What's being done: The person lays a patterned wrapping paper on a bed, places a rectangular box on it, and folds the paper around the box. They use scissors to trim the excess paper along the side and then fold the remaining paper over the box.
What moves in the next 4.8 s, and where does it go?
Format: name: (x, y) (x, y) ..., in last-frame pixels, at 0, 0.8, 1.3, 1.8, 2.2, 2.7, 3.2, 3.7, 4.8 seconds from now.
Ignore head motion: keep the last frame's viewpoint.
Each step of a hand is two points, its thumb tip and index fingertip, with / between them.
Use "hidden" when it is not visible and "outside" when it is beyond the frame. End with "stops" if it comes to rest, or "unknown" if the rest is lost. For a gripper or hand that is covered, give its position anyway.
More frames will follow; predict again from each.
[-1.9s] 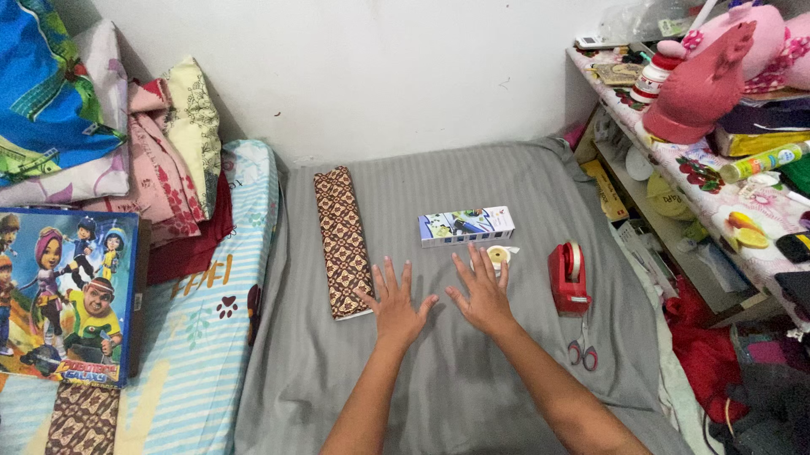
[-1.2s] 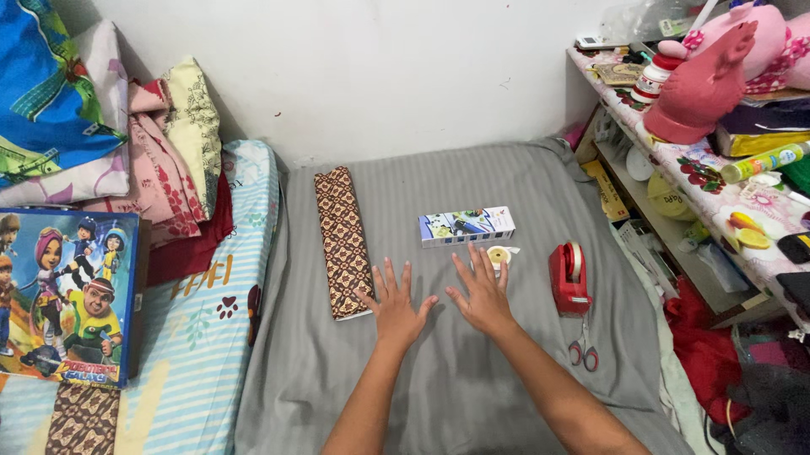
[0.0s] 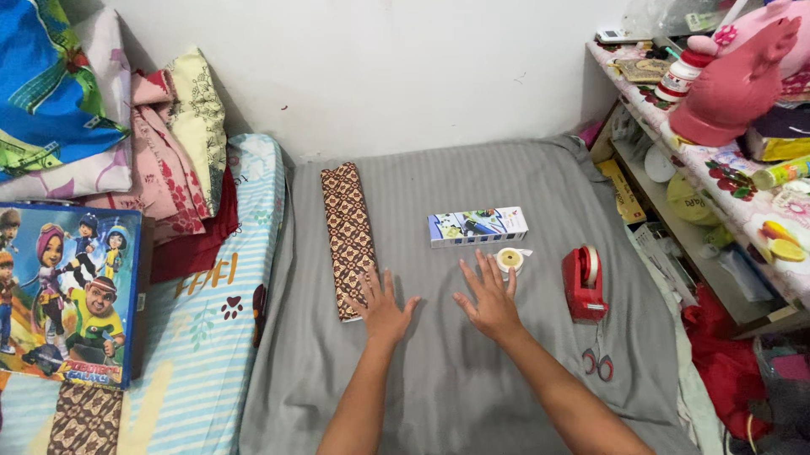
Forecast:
brown batik-patterned wrapping paper: (349, 240) (360, 238) (362, 238) (399, 228) (422, 246) (424, 245) (429, 252) (440, 249) (446, 254)
left hand: (418, 299)/(384, 271) (372, 301)/(340, 290) (371, 298)/(361, 293) (411, 313)/(400, 287) (445, 331)/(425, 295) (434, 323)/(427, 303) (452, 331)/(453, 307) (404, 308)/(406, 294) (437, 338)/(394, 312)
right hand: (455, 297)/(463, 263) (456, 297)/(462, 265) (455, 299)/(460, 268) (446, 297)/(450, 271) (435, 295)/(448, 274) (441, 306)/(448, 279) (456, 288)/(457, 293) (481, 288)/(476, 292) (501, 295)/(494, 300)

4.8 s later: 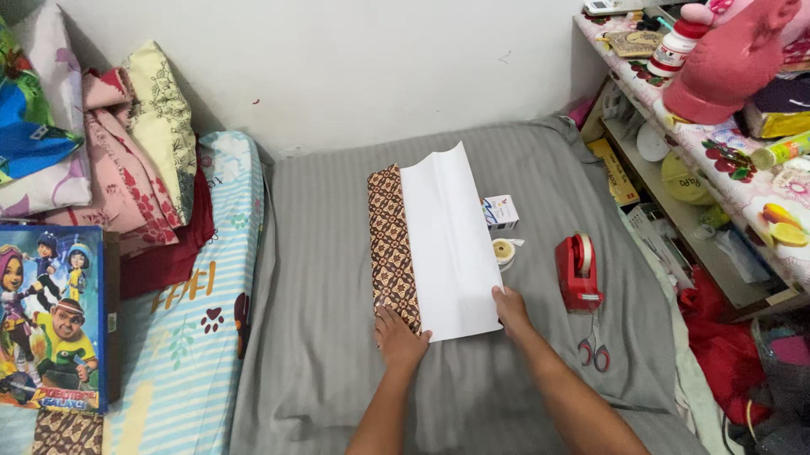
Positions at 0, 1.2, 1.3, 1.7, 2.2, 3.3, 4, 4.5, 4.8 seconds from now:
brown batik-patterned wrapping paper: (434, 246) (441, 246) (441, 248) (442, 248) (447, 247) (436, 252) (418, 257) (416, 262) (410, 263)
left hand: (430, 333)/(384, 309) (368, 322)/(347, 311) (369, 326)/(357, 305) (419, 329)/(377, 301) (388, 315)/(374, 289) (374, 331)/(350, 309) (295, 325)/(295, 325) (290, 334)/(293, 343) (284, 336)/(284, 335)
right hand: (493, 284)/(487, 290) (523, 275)/(516, 283) (524, 279)/(519, 288) (524, 282)/(516, 285) (531, 275)/(523, 278) (545, 271)/(538, 277) (543, 272)/(539, 281) (544, 281)/(541, 288) (536, 280)/(531, 284)

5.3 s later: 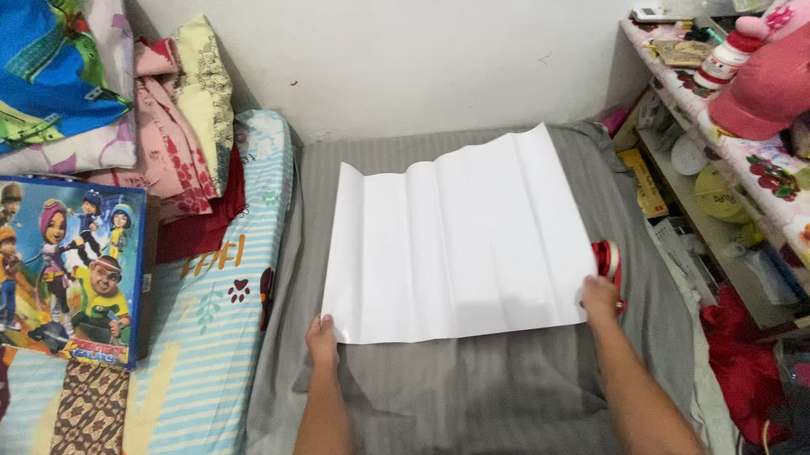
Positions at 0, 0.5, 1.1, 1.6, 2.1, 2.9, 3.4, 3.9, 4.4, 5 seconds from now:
brown batik-patterned wrapping paper: (453, 245) (445, 253) (443, 253) (444, 252) (456, 250) (426, 235) (417, 241) stops
left hand: (327, 317)/(330, 313) (317, 314)/(317, 310) (318, 318)/(318, 314) (344, 315)/(315, 293) (369, 302)/(360, 290) (442, 274)/(432, 261) (440, 287)/(431, 268) stops
right hand: (587, 273)/(582, 280) (570, 278)/(570, 283) (568, 299)/(572, 291) (563, 294)/(581, 277) (555, 293)/(566, 287) (454, 283)/(459, 275) (452, 292)/(456, 273) (452, 290)/(451, 280) (451, 291)/(452, 287) (456, 294)/(454, 285)

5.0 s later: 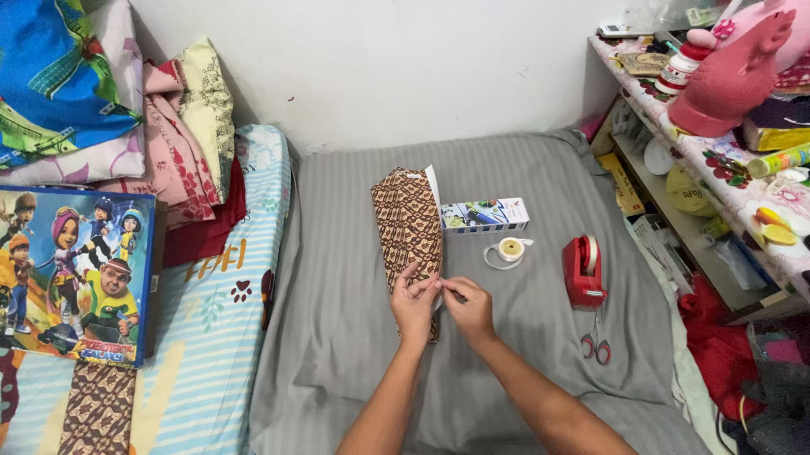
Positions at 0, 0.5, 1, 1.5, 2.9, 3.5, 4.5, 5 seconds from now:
brown batik-patterned wrapping paper: (409, 243) (410, 246) (415, 245) (442, 253) (383, 259) (381, 258) (385, 260) (387, 262)
left hand: (436, 282)/(417, 263) (438, 288)/(422, 271) (415, 302)/(404, 292) (411, 293)/(420, 303) (348, 312)/(328, 302) (401, 317)/(378, 286) (399, 319)/(377, 287) (419, 300)/(416, 274)
right hand: (445, 288)/(443, 280) (449, 277)/(443, 280) (460, 275)/(462, 272) (506, 279)/(509, 278) (457, 295)/(460, 295) (445, 281)/(449, 266) (446, 274)/(453, 279) (451, 278)/(456, 279)

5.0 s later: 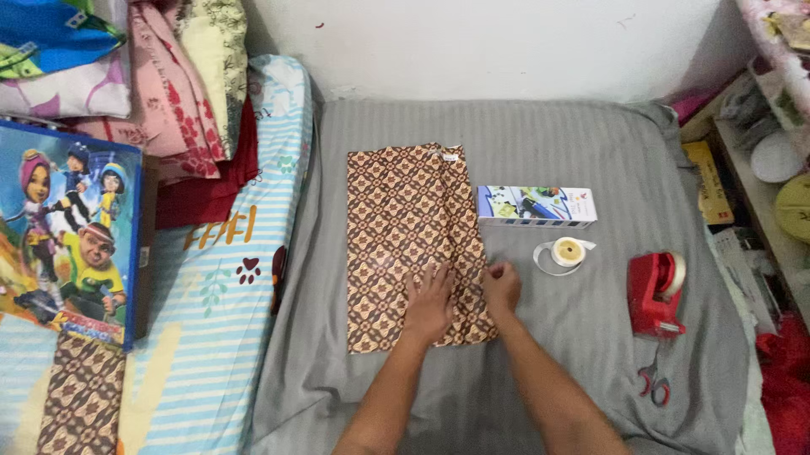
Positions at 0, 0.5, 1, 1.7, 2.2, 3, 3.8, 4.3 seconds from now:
brown batik-patterned wrapping paper: (416, 246) (415, 249) (418, 246) (426, 241) (424, 242) (430, 243) (455, 238) (456, 238)
white and blue rectangular box: (535, 205) (535, 205) (535, 205) (535, 205) (537, 209) (573, 209) stops
left hand: (451, 301)/(450, 269) (437, 289)/(435, 263) (365, 284)/(358, 260) (372, 286)/(367, 262) (369, 287)/(365, 264) (372, 287)/(367, 264) (398, 278)/(393, 254) (399, 277)/(395, 254)
right hand: (486, 271)/(492, 273) (492, 283)/(493, 283) (489, 280)/(492, 283) (504, 248)/(508, 249) (483, 221)/(484, 179) (549, 241)/(526, 222) (514, 261)/(524, 251) (450, 286)/(462, 261)

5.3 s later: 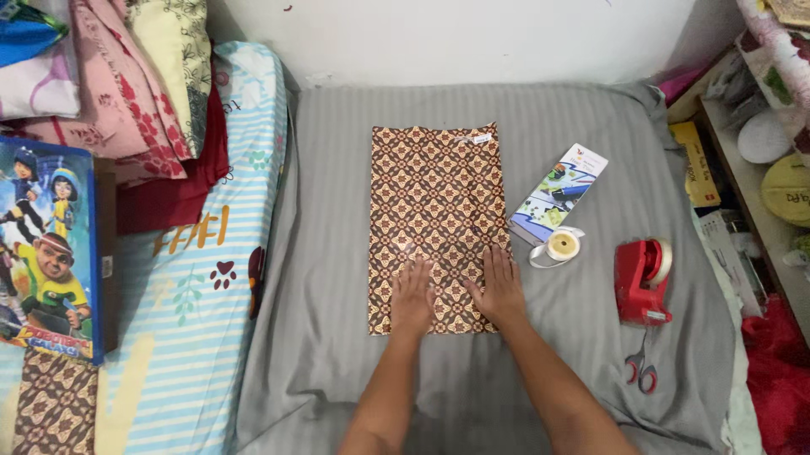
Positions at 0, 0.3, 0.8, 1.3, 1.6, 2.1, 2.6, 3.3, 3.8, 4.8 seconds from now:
brown batik-patterned wrapping paper: (439, 229) (438, 228) (437, 228) (436, 228) (436, 229) (441, 233) (439, 232) (440, 233) (430, 224) (407, 233)
left hand: (434, 287)/(429, 261) (396, 289)/(392, 263) (372, 306)/(375, 262) (363, 342)/(370, 263) (374, 314)/(372, 262) (377, 279)/(372, 272) (372, 277)/(367, 275) (370, 280)/(367, 276) (378, 283)/(373, 287) (460, 291)/(462, 291)
right hand: (467, 282)/(491, 250) (465, 281)/(489, 249) (466, 280)/(489, 249) (465, 280)/(487, 249) (461, 275)/(481, 242) (414, 303)/(418, 279) (490, 264)/(485, 244) (506, 251)/(511, 246) (507, 232)/(509, 227) (471, 312)/(465, 295)

